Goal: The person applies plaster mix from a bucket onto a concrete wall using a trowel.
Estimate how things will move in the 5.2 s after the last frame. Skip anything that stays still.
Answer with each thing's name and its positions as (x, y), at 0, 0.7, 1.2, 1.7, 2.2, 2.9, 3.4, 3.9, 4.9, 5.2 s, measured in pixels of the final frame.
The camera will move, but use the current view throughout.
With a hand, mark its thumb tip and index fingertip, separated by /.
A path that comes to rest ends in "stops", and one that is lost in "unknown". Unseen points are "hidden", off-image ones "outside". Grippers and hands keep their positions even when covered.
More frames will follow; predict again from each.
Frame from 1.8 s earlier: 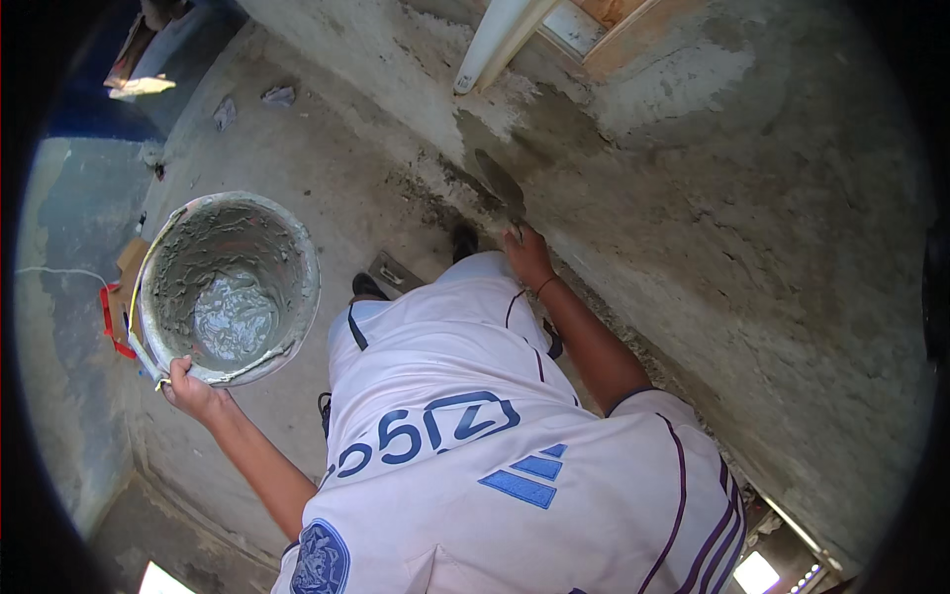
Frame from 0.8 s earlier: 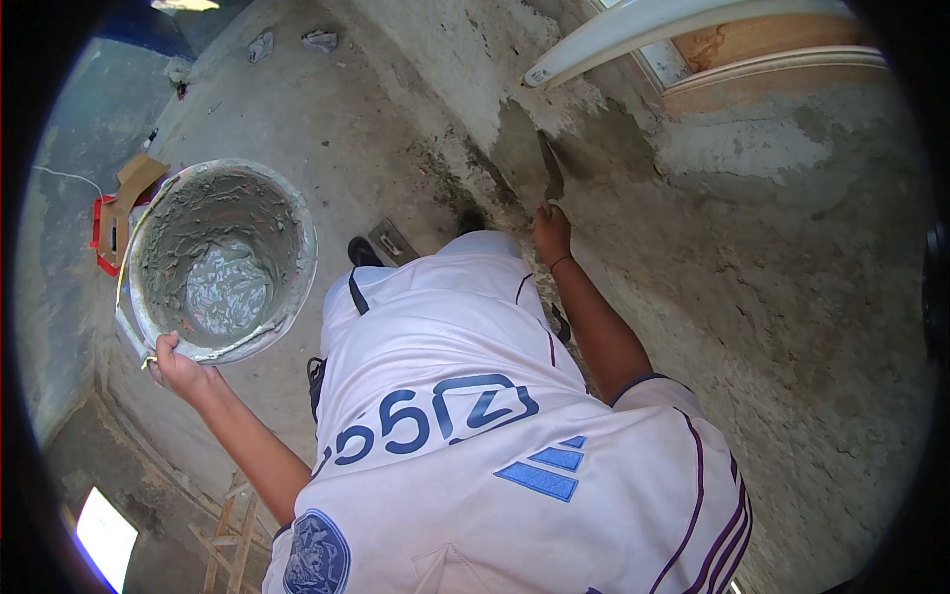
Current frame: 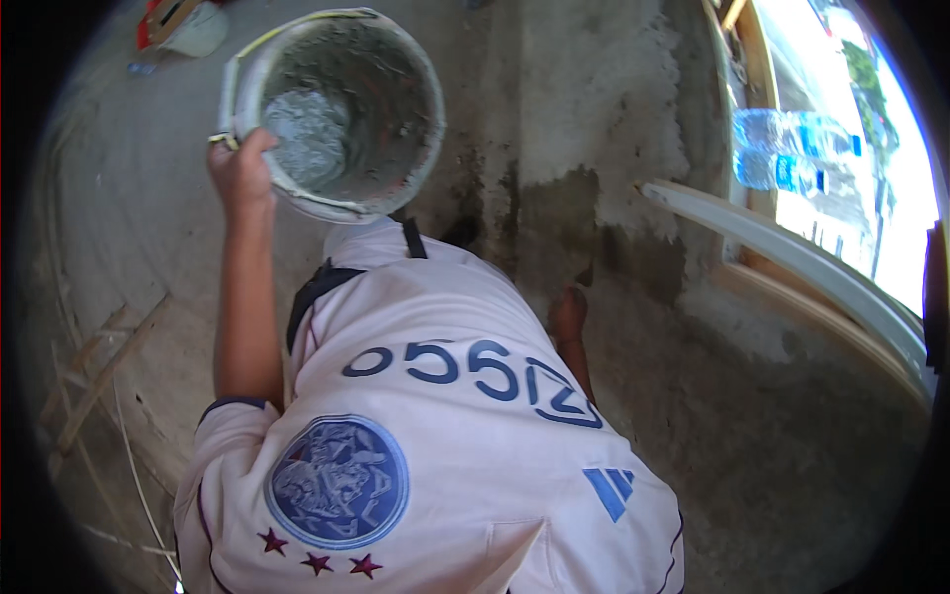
white plaster bucket: (340, 116) (333, 123) (328, 130) (325, 128) (328, 126) (339, 125) stops
pointed metal trowel: (588, 263) (575, 246) (579, 237) (588, 235) (595, 230) (573, 228) (572, 225) (590, 221) (577, 224) (584, 228)
left hand: (265, 131)/(260, 121) (250, 147)/(240, 133) (239, 149)/(232, 134) (237, 150)/(225, 133) (239, 148)/(232, 133) (250, 142)/(245, 120) stops
right hand: (565, 285)/(559, 294) (552, 272)/(551, 273) (556, 257)/(553, 265) (565, 253)/(561, 259) (567, 250)/(565, 254) (548, 246)/(545, 251) (550, 246)/(552, 250) (560, 242)/(561, 243) (552, 242)/(555, 247) (556, 248)/(561, 251)

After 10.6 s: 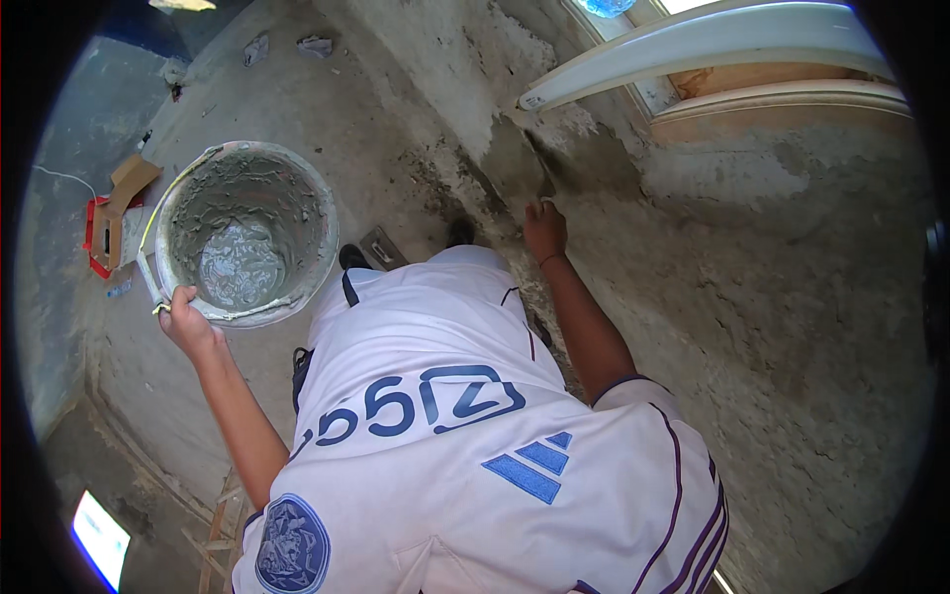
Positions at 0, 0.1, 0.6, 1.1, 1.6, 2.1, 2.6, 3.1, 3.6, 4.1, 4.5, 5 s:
pointed metal trowel: (539, 168) (546, 166) (555, 168) (559, 175) (559, 179) (538, 164) (529, 181) (526, 183) (542, 158) (541, 163) (462, 177) (374, 227)
right hand: (527, 206)/(539, 207) (528, 207)/(541, 207) (533, 213)/(545, 212) (538, 218)/(551, 217) (537, 222)/(551, 220) (525, 202)/(537, 202) (519, 212)/(531, 212) (520, 214)/(530, 212) (530, 205)/(544, 201) (531, 205)/(541, 204) (473, 244)/(482, 229) (422, 267)/(420, 246)

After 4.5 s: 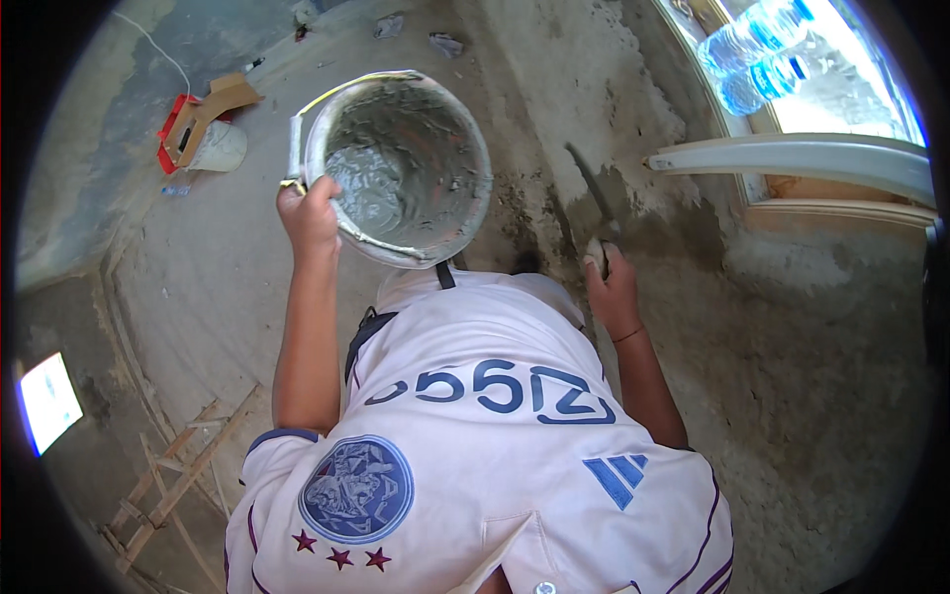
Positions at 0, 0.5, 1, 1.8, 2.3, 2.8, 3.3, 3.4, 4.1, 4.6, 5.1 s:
white plaster bucket: (398, 171) (394, 173) (392, 184) (388, 189) (396, 191) (405, 193) (383, 192) (377, 196) stops
pointed metal trowel: (595, 200) (519, 214) (476, 219) (428, 208) (404, 190) (481, 188) (593, 245) (598, 249) (615, 230) stops
left hand: (327, 183)/(321, 174) (327, 184)/(322, 167) (336, 189)/(333, 182) (339, 207)/(333, 197) (333, 203)/(327, 193) (339, 207)/(336, 186) (310, 214)/(299, 199) (306, 216)/(294, 202) (306, 220)/(295, 209) stops
right hand: (589, 259)/(597, 250) (550, 263)/(555, 243) (534, 259)/(533, 239) (485, 234)/(491, 231) (470, 220)/(472, 208) (536, 235)/(541, 220) (585, 278)/(586, 279) (590, 280)/(589, 283) (597, 255)/(592, 266) (612, 245)/(601, 260) (601, 250)/(595, 262)

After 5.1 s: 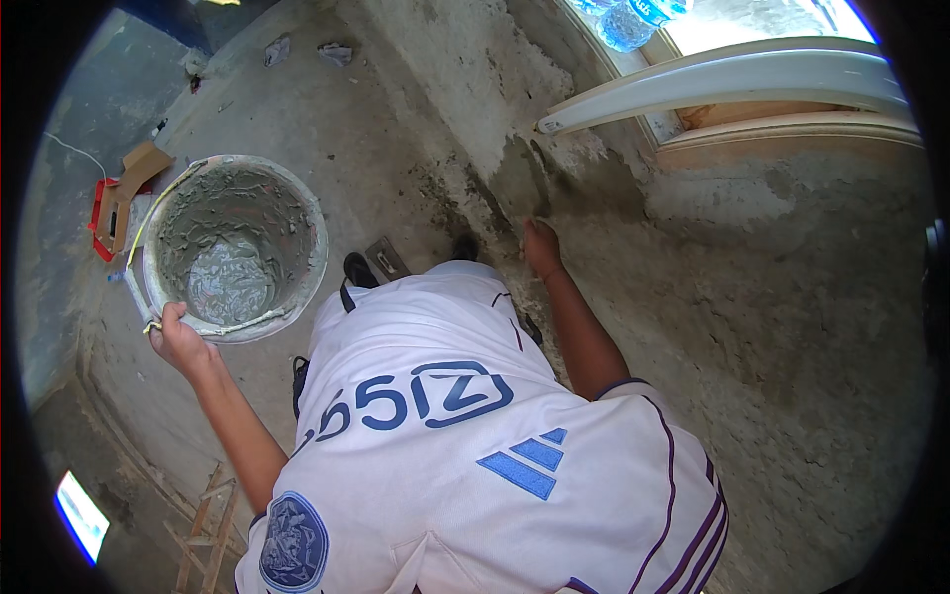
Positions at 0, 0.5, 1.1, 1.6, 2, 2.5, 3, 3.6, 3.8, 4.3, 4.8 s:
pointed metal trowel: (540, 184) (535, 175) (538, 164) (549, 208) (551, 191) (548, 175) (551, 162) (549, 163) (549, 168) (548, 162) (544, 183)
left hand: (175, 304)/(168, 295) (174, 301)/(165, 291) (171, 295)/(163, 284) (168, 294)/(162, 284) (171, 296)/(164, 285) (176, 295)/(168, 287) (177, 294)/(170, 287) (177, 292)/(170, 284) (176, 299)/(170, 292) (174, 297)/(167, 290) (166, 285)/(158, 274)
right hand: (526, 219)/(524, 234) (520, 208)/(521, 221) (523, 193)/(525, 207) (531, 242)/(537, 244) (533, 229)/(540, 230) (536, 207)/(540, 215) (537, 199)/(545, 206) (529, 201)/(538, 203) (536, 211)/(544, 214) (536, 201)/(544, 205) (533, 222)/(544, 220)

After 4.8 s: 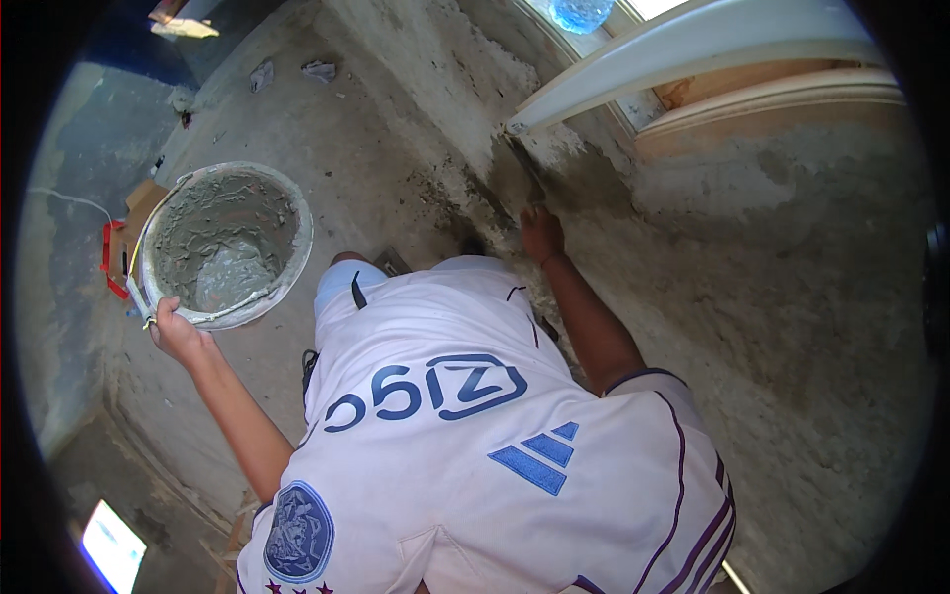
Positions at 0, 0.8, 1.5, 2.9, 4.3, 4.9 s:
pointed metal trowel: (528, 172) (538, 184) (535, 176) (538, 169) (557, 201) (550, 202)
left hand: (169, 295)/(162, 287) (182, 271)/(176, 262) (185, 275)/(181, 270) stops
right hand: (522, 211)/(534, 209) (527, 220)/(538, 223) (527, 211)/(537, 211) (529, 206)/(542, 206) (539, 232)/(552, 233) (537, 236)/(548, 235)

